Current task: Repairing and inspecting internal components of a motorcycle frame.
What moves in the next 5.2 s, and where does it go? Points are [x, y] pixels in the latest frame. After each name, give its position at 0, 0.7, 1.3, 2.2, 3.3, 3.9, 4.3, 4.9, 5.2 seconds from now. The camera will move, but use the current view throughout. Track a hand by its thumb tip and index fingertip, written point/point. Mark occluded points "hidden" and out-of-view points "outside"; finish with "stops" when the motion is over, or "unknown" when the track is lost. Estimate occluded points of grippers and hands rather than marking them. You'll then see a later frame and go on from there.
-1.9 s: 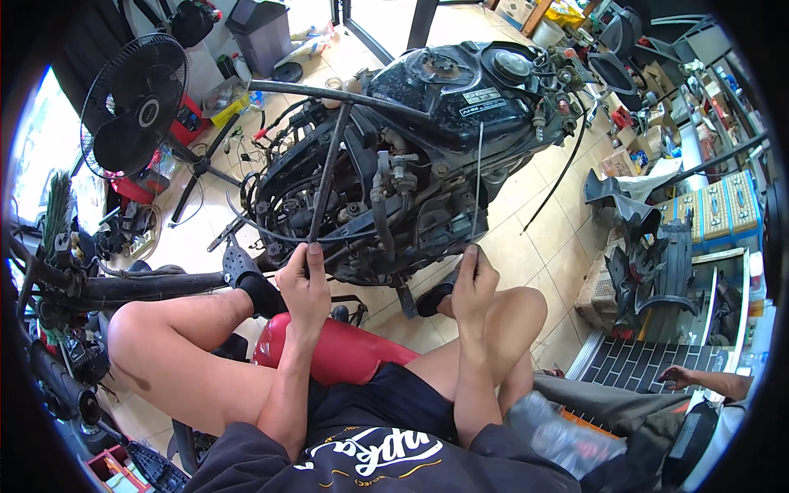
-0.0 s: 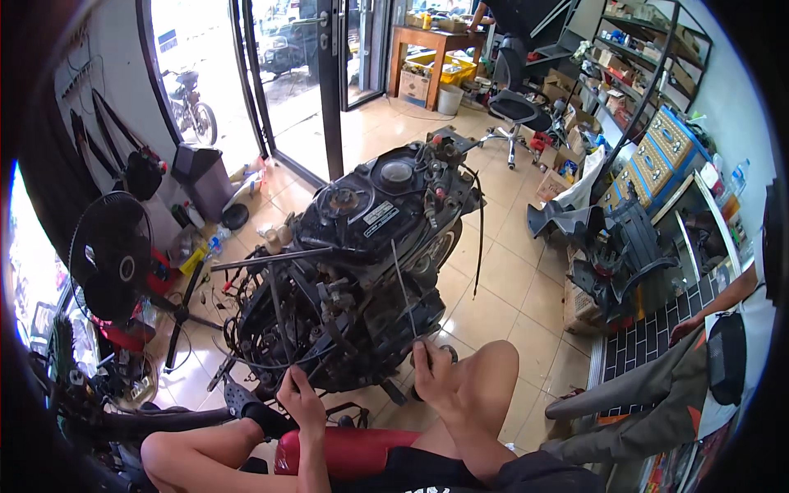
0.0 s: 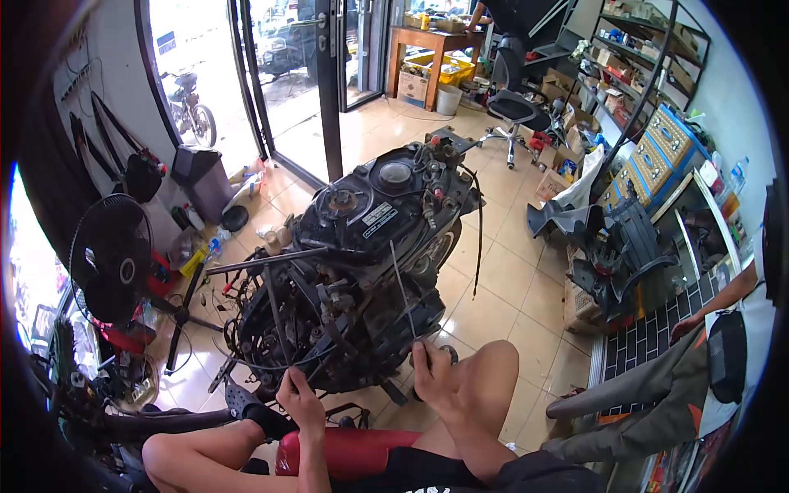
dark metal T-handle socket wrench: [275, 306] [274, 302] [276, 304] [285, 301] [285, 303] [292, 308] [287, 306] [292, 309] [282, 306]

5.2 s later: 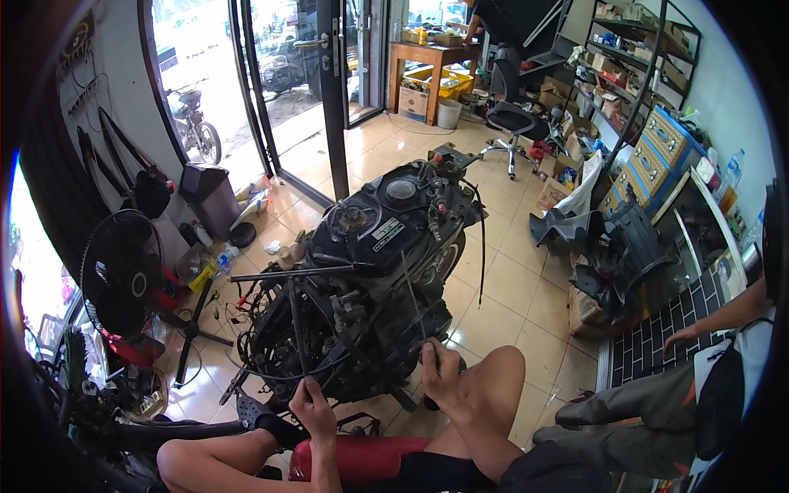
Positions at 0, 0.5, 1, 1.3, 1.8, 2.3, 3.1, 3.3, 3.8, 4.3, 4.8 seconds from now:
dark metal T-handle socket wrench: [296, 318] [298, 314] [288, 327] [311, 343] [389, 387] [446, 381] [486, 361] [488, 361] [450, 364] [430, 386] [416, 388]
long screwdriver with black and yellow handle: [418, 312] [416, 302] [436, 301] [499, 254] [391, 299] [500, 300] [528, 293] [529, 289] [448, 331] [433, 328] [442, 331]
left hand: [307, 376]/[315, 395] [308, 376]/[318, 394] [305, 383]/[315, 400] [313, 398]/[318, 413] [359, 419]/[351, 425] [392, 396]/[386, 384] [387, 385]/[388, 383] [384, 387]/[384, 387] [382, 386]/[386, 389] [370, 392]/[384, 388] [364, 392]/[381, 387]
right hand: [421, 340]/[418, 351] [424, 334]/[418, 349] [437, 333]/[425, 347] [485, 294]/[467, 304] [414, 328]/[410, 346] [511, 335]/[495, 344] [521, 339]/[516, 344] [521, 341]/[514, 346] [454, 372]/[455, 373] [440, 367]/[444, 366] [438, 368]/[441, 371]

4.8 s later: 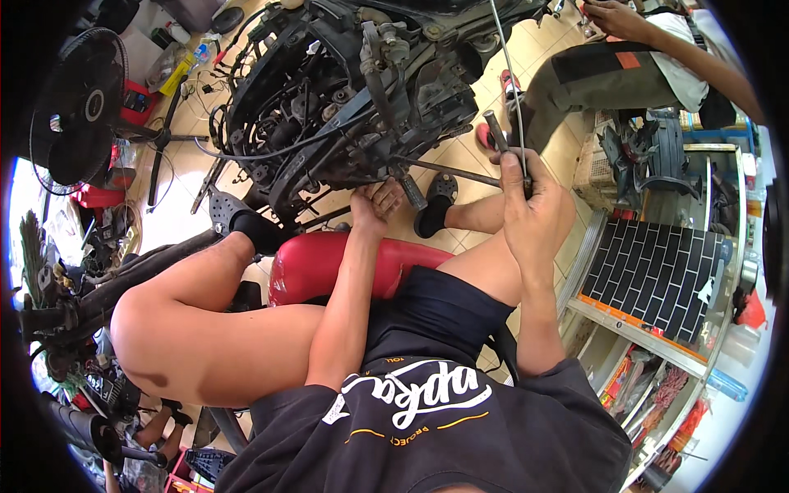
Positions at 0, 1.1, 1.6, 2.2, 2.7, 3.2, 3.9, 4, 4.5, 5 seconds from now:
dark metal T-handle socket wrench: [462, 174] [446, 180] [428, 256] [416, 252] [424, 251] [426, 251] [426, 248] [425, 248] [416, 251] [409, 245]
long screwdriver with black and yellow handle: [517, 105] [487, 109] [459, 196] [412, 163] [414, 149] [413, 145] [409, 140] [408, 139] [389, 125] [377, 139]
left hand: [361, 179]/[382, 174] [393, 177]/[418, 178] [399, 209]/[399, 214] [387, 209]/[389, 215] [396, 213]/[396, 215] [396, 214]/[395, 213] [395, 212]/[394, 211] [393, 212]/[392, 213] [386, 213]/[386, 216] [377, 210]/[378, 207]
right hand: [505, 152]/[496, 159] [480, 163]/[478, 170] [467, 251]/[457, 246] [449, 170]/[441, 158] [443, 146]/[435, 138] [443, 135]/[434, 128] [441, 126]/[431, 122] [440, 125]/[428, 121] [410, 103]/[404, 98] [410, 124]/[410, 123]

